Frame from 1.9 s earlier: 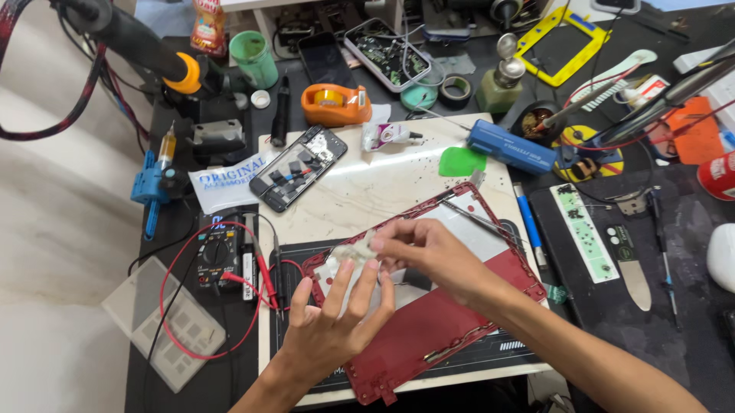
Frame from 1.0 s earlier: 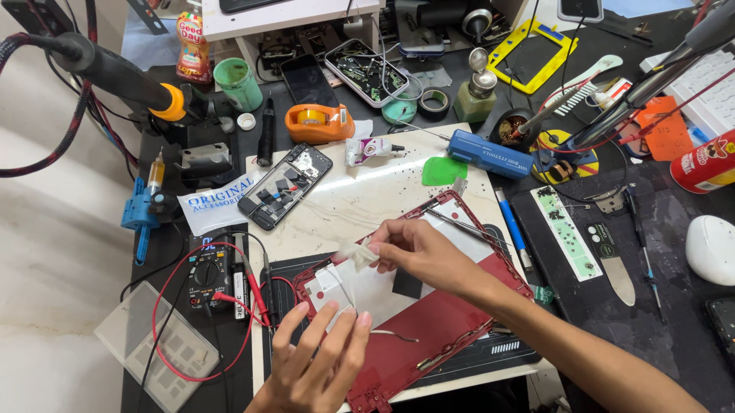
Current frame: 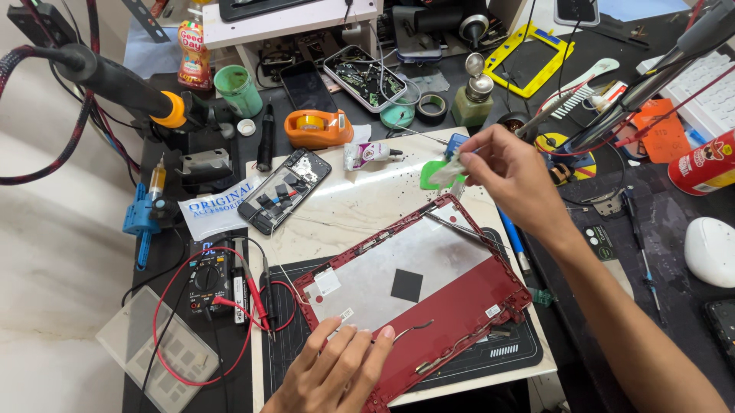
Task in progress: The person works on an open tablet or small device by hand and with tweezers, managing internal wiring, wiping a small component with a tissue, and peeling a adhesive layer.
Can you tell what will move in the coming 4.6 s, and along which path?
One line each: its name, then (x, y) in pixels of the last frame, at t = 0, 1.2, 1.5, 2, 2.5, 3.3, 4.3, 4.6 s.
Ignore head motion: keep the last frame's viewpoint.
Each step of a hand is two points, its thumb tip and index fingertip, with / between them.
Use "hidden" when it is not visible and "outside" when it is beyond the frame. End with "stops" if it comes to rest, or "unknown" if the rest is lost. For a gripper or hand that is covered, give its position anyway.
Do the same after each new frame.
crumpled white tissue: (449, 172) (477, 133) stops
metal tweezers: (458, 228) (458, 228) (458, 228) (458, 228) (458, 228) (462, 233) (499, 200) (503, 202)
left hand: (371, 353)/(385, 332) (351, 341)/(363, 306) (330, 319)/(343, 299) (323, 307)/(331, 285) (337, 335)/(331, 282) (389, 274)/(379, 237) (436, 254)/(408, 207) (432, 249)/(406, 204)
right hand: (466, 156)/(464, 154) (443, 331)/(447, 319) (466, 339)/(480, 329) (487, 341)/(480, 334) (490, 361)/(494, 351) (474, 252)/(477, 238) (502, 224)/(513, 207) (505, 226)/(515, 206)

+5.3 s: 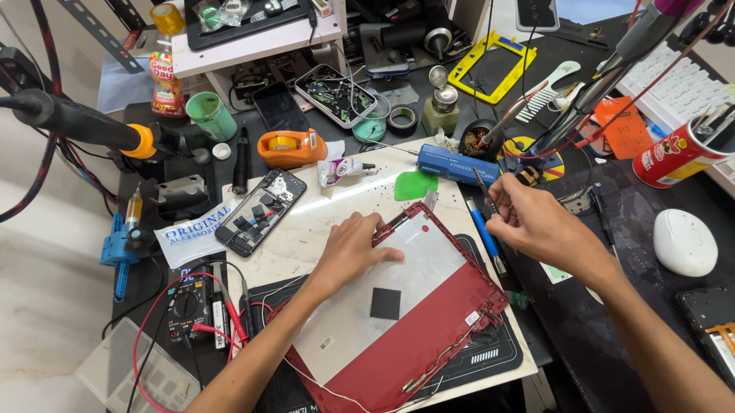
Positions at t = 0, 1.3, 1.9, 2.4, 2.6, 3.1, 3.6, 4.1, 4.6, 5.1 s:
red device cover with silver lining and attached wires: (389, 312) (388, 310) (395, 301) (393, 304) (391, 303) (395, 301) (399, 310) (397, 314) (403, 318) (406, 322)
metal tweezers: (489, 198) (494, 192) (496, 188) (495, 189) (493, 188) (496, 183) (495, 186) (491, 186) (485, 190) (491, 214)
left hand: (403, 258)/(377, 238) (396, 252)/(381, 235) (381, 243)/(364, 215) (372, 247)/(355, 210) (367, 249)/(350, 211) (349, 251)/(325, 213) (354, 262)/(335, 233) (343, 276)/(310, 230) (340, 263)/(338, 260) (424, 248)/(405, 244)
right hand: (490, 222)/(498, 202) (495, 218)/(501, 199) (496, 213)/(505, 195) (495, 214)/(502, 194) (495, 215)/(503, 195) (499, 208)/(504, 184) (495, 211)/(501, 187) (492, 211)/(498, 190) (484, 215)/(491, 195) (498, 212)/(495, 201)

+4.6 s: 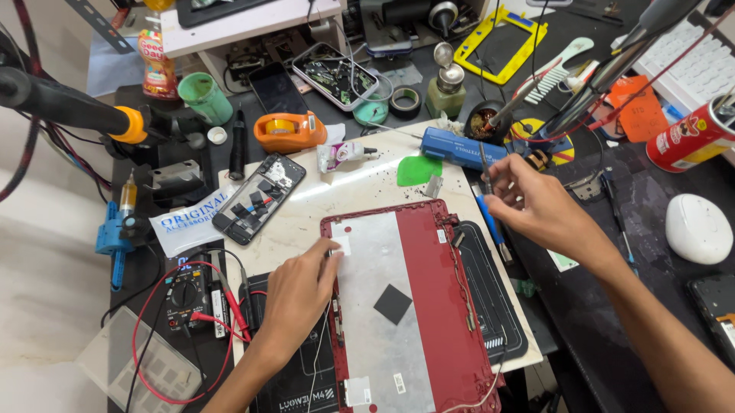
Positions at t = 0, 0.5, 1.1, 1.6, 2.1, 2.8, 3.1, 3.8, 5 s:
red device cover with silver lining and attached wires: (403, 310) (403, 315) (405, 303) (404, 305) (405, 310) (390, 308) (381, 308) (399, 298) (408, 310)
metal tweezers: (487, 177) (492, 202) (504, 199) (504, 199) (505, 200) (511, 194) (518, 190) (514, 192) (507, 222)
left hand: (338, 254)/(336, 251) (423, 238)/(405, 233) (442, 253)/(436, 185) (434, 254)/(435, 180) (433, 258)/(428, 185) (412, 236)/(390, 198) (384, 229)/(360, 204) (376, 220)/(340, 197) (430, 262)/(431, 245)
right hand: (485, 202)/(493, 181) (499, 199)/(497, 187) (503, 203)/(500, 193) (503, 204)/(500, 193) (504, 204)/(501, 194) (513, 198)/(509, 188) (527, 189)/(521, 180) (526, 188)/(518, 181) (496, 237)/(500, 217)

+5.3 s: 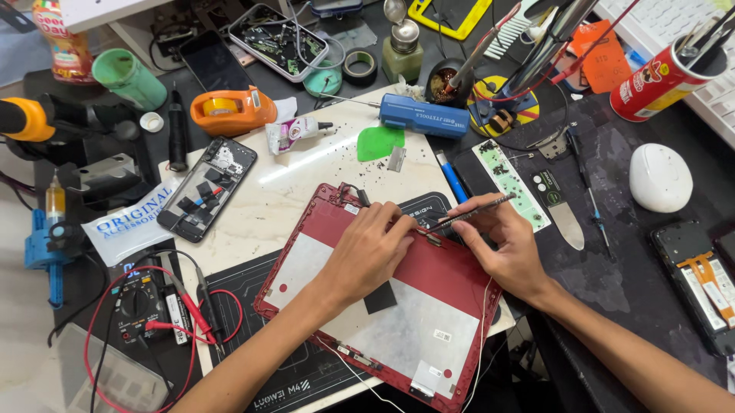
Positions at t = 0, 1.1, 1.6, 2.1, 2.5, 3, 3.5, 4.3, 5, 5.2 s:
red device cover with silver lining and attached wires: (384, 294) (384, 294) (384, 294) (384, 294) (384, 294) (384, 294) (384, 294) (389, 288) (395, 286) (397, 285)
metal tweezers: (472, 212) (467, 204) (465, 204) (487, 174) (456, 182) (452, 184) (457, 187) (452, 189) (441, 195) (439, 194)
left hand: (408, 243)/(410, 226) (409, 237)/(414, 221) (408, 235)/(411, 224) (412, 239)/(410, 227) (402, 236)/(397, 229) (406, 245)/(392, 243) (407, 245)/(395, 242) (369, 221)/(369, 177) (373, 240)/(340, 177) (367, 242)/(329, 190)
right hand: (460, 227)/(461, 208) (460, 218)/(459, 202) (456, 218)/(459, 203) (467, 190)/(476, 173) (448, 190)/(452, 175) (440, 200)/(443, 182) (441, 205)/(443, 190) (443, 205)/(441, 185) (437, 210)/(431, 193) (433, 209)/(426, 191)

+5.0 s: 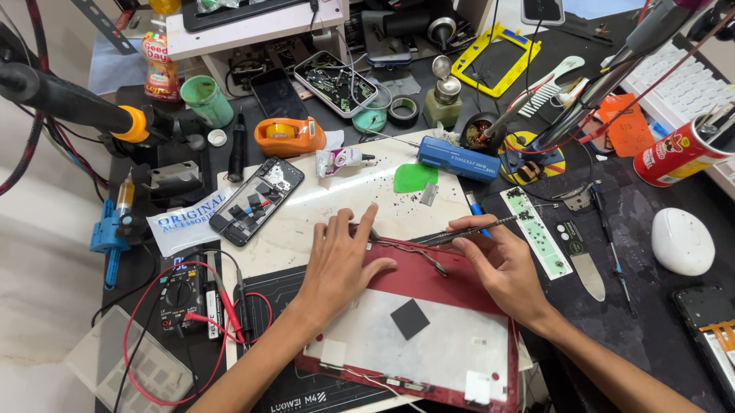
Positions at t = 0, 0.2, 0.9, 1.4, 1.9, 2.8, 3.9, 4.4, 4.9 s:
metal tweezers: (465, 231) (463, 229) (438, 219) (435, 231) (428, 236) (430, 234) (413, 239) (417, 237) (420, 236)
left hand: (395, 266)/(372, 204) (390, 268)/(360, 215) (380, 267)/(359, 225) (383, 275)/(376, 241) (384, 276)/(379, 248) (366, 264)/(364, 243) (362, 266)/(365, 246) (360, 267)/(363, 246) (341, 261)/(355, 233)
right hand: (460, 245)/(456, 228) (457, 243)/(451, 226) (431, 227)/(421, 220) (426, 244)/(420, 235) (416, 250)/(415, 233) (414, 249)/(415, 233) (403, 252)/(402, 240) stops

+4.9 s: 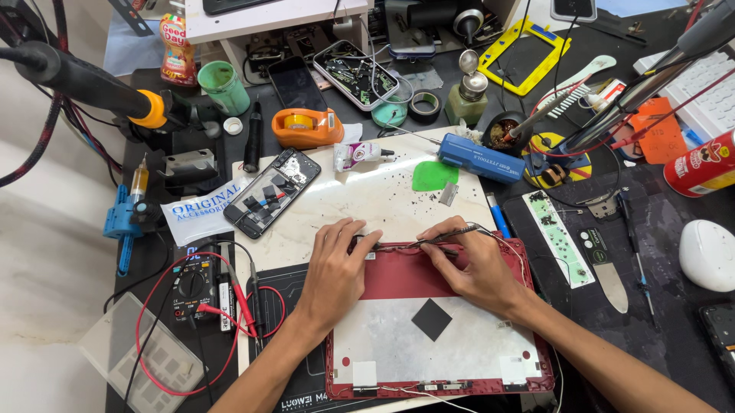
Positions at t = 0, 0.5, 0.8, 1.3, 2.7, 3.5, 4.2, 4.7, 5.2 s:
metal tweezers: (442, 236) (442, 237) (443, 237) (443, 235) (440, 223) (412, 231) (419, 223) (417, 246) (478, 217)
left hand: (359, 258)/(375, 231) (355, 253)/(370, 231) (359, 251)/(371, 229) (362, 252)/(372, 231) (353, 251)/(358, 250) (372, 256)/(371, 240) (370, 245)/(368, 242) (375, 240)/(372, 242) (396, 232)/(387, 238)
right hand: (426, 251)/(429, 237) (428, 251)/(430, 237) (428, 251)/(429, 237) (429, 249)/(431, 235) (420, 235)/(426, 221) (399, 249)/(396, 231) (416, 234)/(405, 223) (437, 264)/(422, 241) (491, 221)/(484, 210)

